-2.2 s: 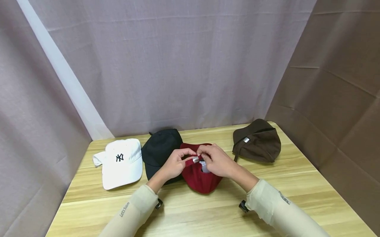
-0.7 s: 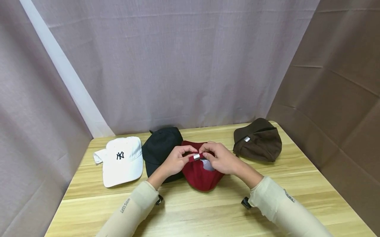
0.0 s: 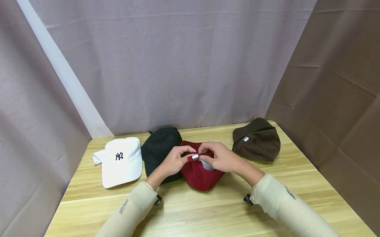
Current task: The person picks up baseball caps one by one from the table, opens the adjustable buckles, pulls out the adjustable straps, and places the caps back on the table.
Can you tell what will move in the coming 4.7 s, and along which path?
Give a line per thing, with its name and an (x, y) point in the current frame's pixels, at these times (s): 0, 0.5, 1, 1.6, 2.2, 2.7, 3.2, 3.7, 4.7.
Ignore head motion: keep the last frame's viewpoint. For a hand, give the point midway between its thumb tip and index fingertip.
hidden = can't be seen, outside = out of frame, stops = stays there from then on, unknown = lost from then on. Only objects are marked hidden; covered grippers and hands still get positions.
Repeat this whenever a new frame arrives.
red baseball cap: (201, 166) (202, 166) (201, 166) (202, 166) (201, 166) (200, 166) (202, 154) (208, 152) (207, 148)
left hand: (201, 156) (203, 157) (202, 158) (200, 156) (196, 156) (196, 153) (187, 140) (181, 138) (177, 143)
right hand: (206, 157) (207, 159) (209, 159) (214, 158) (224, 147) (225, 157) (229, 148) (231, 145) (220, 164)

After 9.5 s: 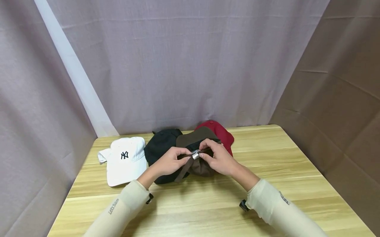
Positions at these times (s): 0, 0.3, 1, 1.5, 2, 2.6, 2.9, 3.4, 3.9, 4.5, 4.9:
right hand: (205, 153) (204, 156) (204, 160) (202, 159) (199, 157) (201, 158) stops

